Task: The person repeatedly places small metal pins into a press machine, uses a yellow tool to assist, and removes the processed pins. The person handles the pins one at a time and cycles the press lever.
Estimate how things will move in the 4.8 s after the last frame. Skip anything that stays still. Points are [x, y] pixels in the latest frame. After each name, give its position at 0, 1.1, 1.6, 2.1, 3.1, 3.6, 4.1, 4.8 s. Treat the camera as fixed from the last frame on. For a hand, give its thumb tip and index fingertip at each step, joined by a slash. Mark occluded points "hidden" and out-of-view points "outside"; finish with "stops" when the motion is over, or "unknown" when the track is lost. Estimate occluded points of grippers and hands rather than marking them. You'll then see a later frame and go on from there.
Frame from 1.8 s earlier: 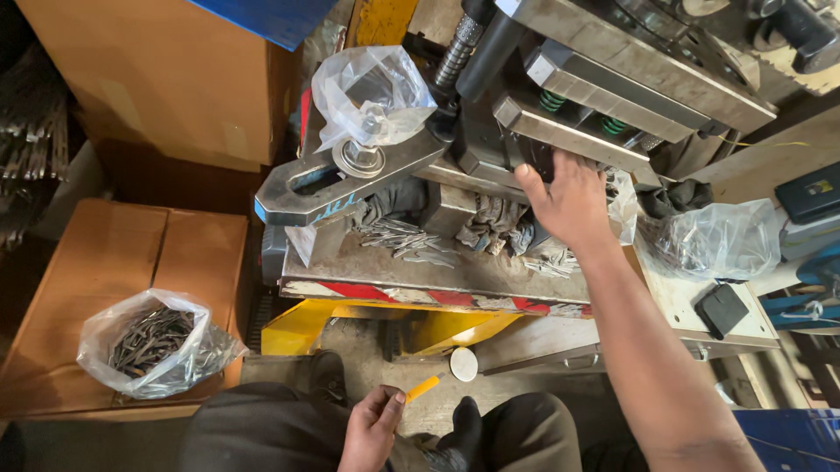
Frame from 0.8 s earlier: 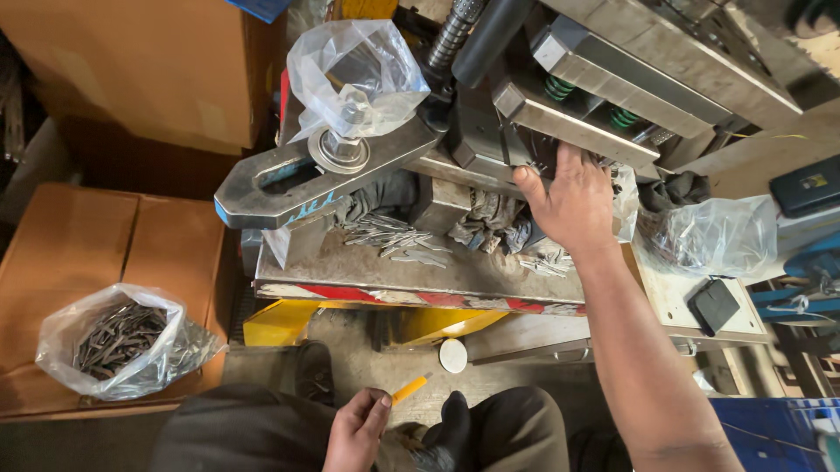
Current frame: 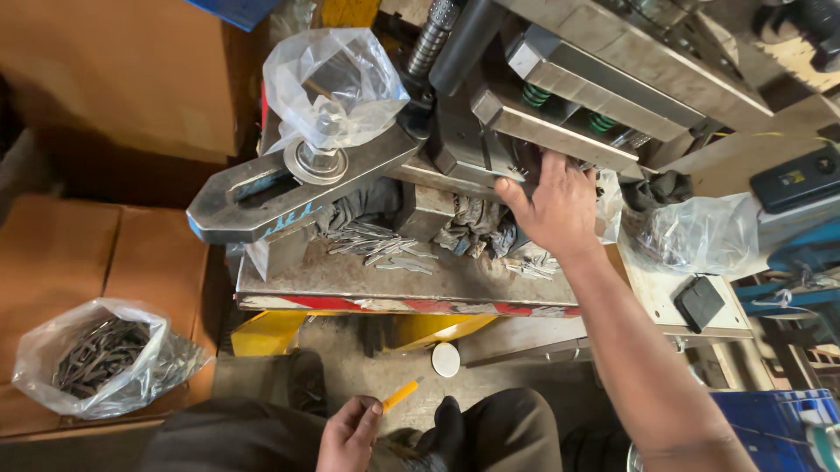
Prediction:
yellow utility knife: [400, 395] [394, 381] [434, 161] [431, 165] [489, 171] [469, 161] [448, 163] [365, 299]
left hand: [378, 407]/[383, 413] [370, 403]/[372, 400] [405, 177]/[406, 170] [402, 185]/[405, 177] [473, 192]/[470, 183] [449, 180]/[445, 171] [425, 184]/[425, 177] [327, 350]/[335, 344]
right hand: [498, 183]/[546, 132] [474, 222]/[509, 161] [449, 193]/[467, 113] [458, 194]/[473, 117] [453, 184]/[481, 128] [449, 190]/[478, 136] [448, 192]/[479, 120] [452, 185]/[447, 137]

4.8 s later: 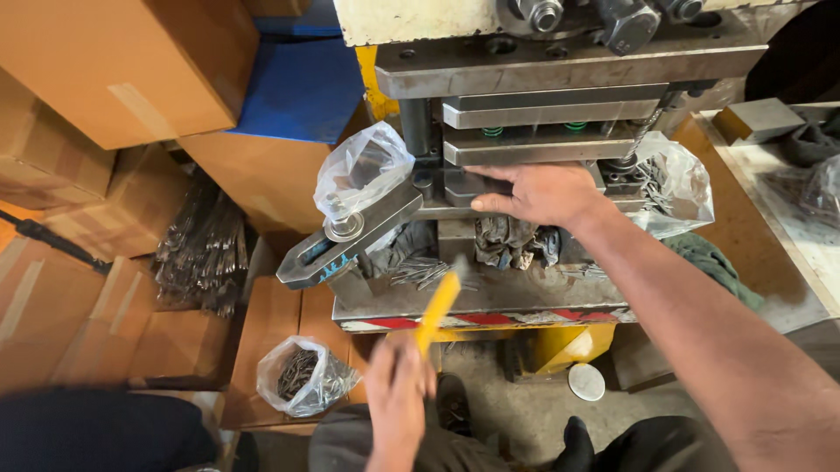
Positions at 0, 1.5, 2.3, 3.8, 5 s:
yellow utility knife: [437, 311] [493, 403] [492, 404] [491, 397] [491, 395]
left hand: [410, 351]/[418, 347] [471, 417]/[475, 416] stops
right hand: [478, 207]/[478, 167] [484, 217]/[508, 167] [476, 204]/[484, 179] [483, 295]/[481, 284] [473, 317]/[482, 289]

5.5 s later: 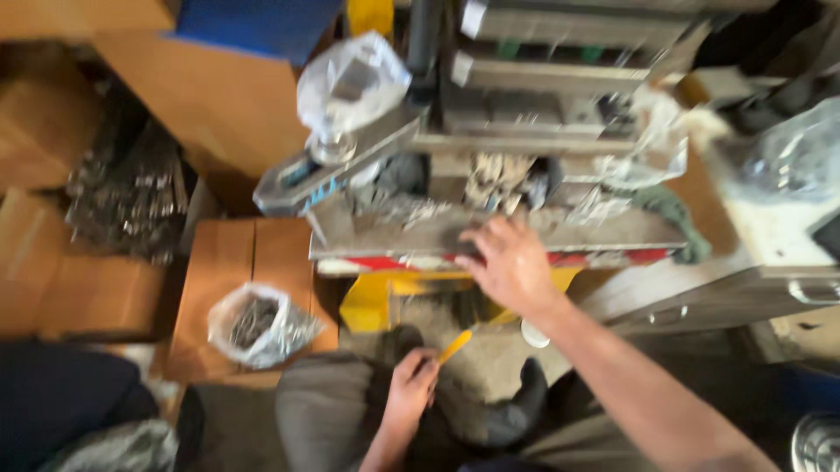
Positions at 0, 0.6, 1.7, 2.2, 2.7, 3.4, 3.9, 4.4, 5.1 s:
right hand: [459, 261]/[466, 240] [531, 163]/[538, 159] [474, 110]/[506, 60] [475, 112]/[511, 63] [475, 118]/[507, 64] [483, 117]/[514, 68] [477, 127]/[508, 59] [491, 110]/[505, 58] [491, 122]/[500, 59]

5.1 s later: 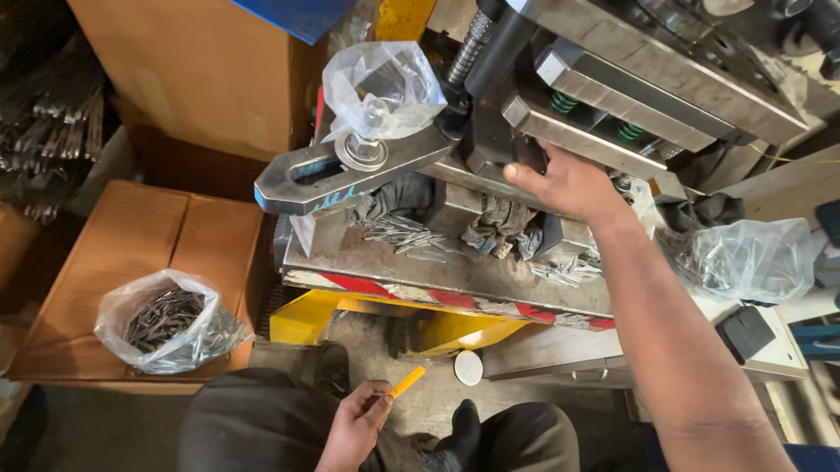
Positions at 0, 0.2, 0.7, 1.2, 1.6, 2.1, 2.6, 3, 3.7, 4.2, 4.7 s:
yellow utility knife: [408, 382] [407, 383] [406, 382] [394, 378] [385, 385] [399, 394] [386, 379] [461, 193] [477, 155] [481, 169] [499, 152]
left hand: [390, 398]/[394, 394] [389, 401]/[393, 395] [386, 401]/[389, 398] [372, 396]/[375, 392] [365, 399]/[369, 394] [372, 413]/[374, 404] [358, 392]/[366, 385] [428, 210]/[422, 213] [454, 157]/[455, 153] [452, 185]/[453, 181] [475, 148]/[473, 148]
right hand: [508, 173]/[524, 117] [503, 180]/[527, 121] [485, 188]/[523, 137] [506, 271]/[504, 272] [508, 260]/[500, 274] [520, 269]/[516, 286] [532, 280]/[533, 296] [515, 292]/[523, 311] stops

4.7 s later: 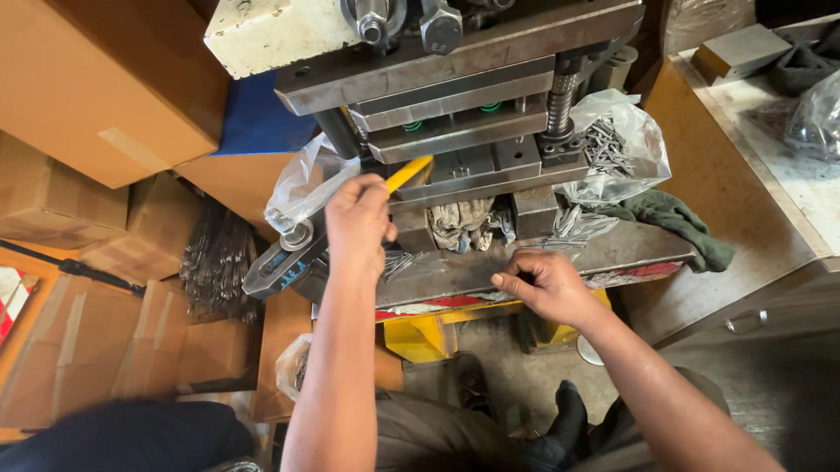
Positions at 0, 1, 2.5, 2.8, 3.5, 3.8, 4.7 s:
yellow utility knife: [407, 173] [405, 176] [460, 371] stops
left hand: [380, 185]/[383, 184] [384, 195]/[386, 191] [439, 388]/[442, 387] stops
right hand: [495, 281]/[512, 285] [491, 277]/[508, 281] [392, 208]/[409, 158] [358, 218]/[349, 214] [386, 225]/[383, 182] [400, 204]/[407, 156] [422, 200]/[428, 127]

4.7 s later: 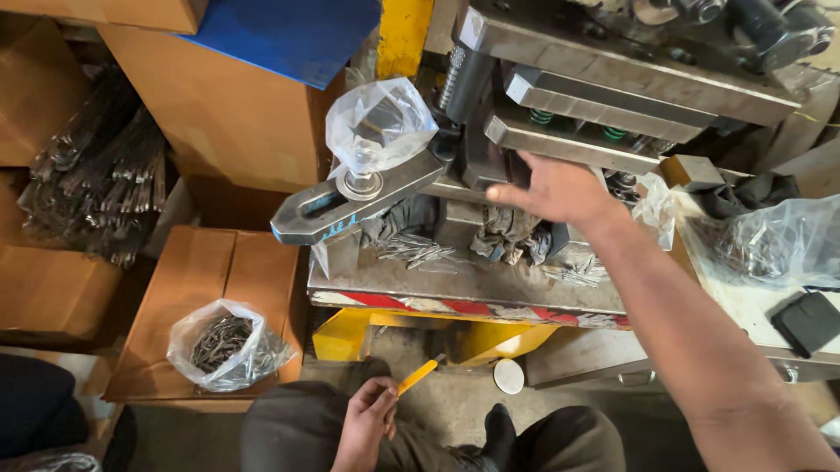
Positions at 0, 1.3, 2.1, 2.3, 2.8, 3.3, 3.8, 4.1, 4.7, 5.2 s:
yellow utility knife: [417, 376] [420, 373] [431, 385] [436, 408] [382, 404] [380, 395] [393, 409] [382, 401] hidden hidden
small metal pin: hidden hidden hidden [465, 272] [473, 276] [483, 269] [502, 268] hidden hidden hidden
left hand: [394, 391]/[396, 393] [398, 389]/[401, 387] [406, 403]/[409, 400] [407, 431]/[412, 427] [359, 444]/[360, 419] [359, 434]/[363, 415] [389, 435]/[385, 425] [430, 448]/[427, 437] outside/[525, 471] outside
right hand: [490, 200]/[510, 135] [492, 261]/[494, 240] [465, 300]/[471, 294] [480, 283]/[488, 278] [484, 285]/[484, 275] [496, 283]/[498, 278] [513, 276]/[517, 271] [507, 273]/[509, 269] [599, 290]/[597, 282] [589, 284]/[586, 274]

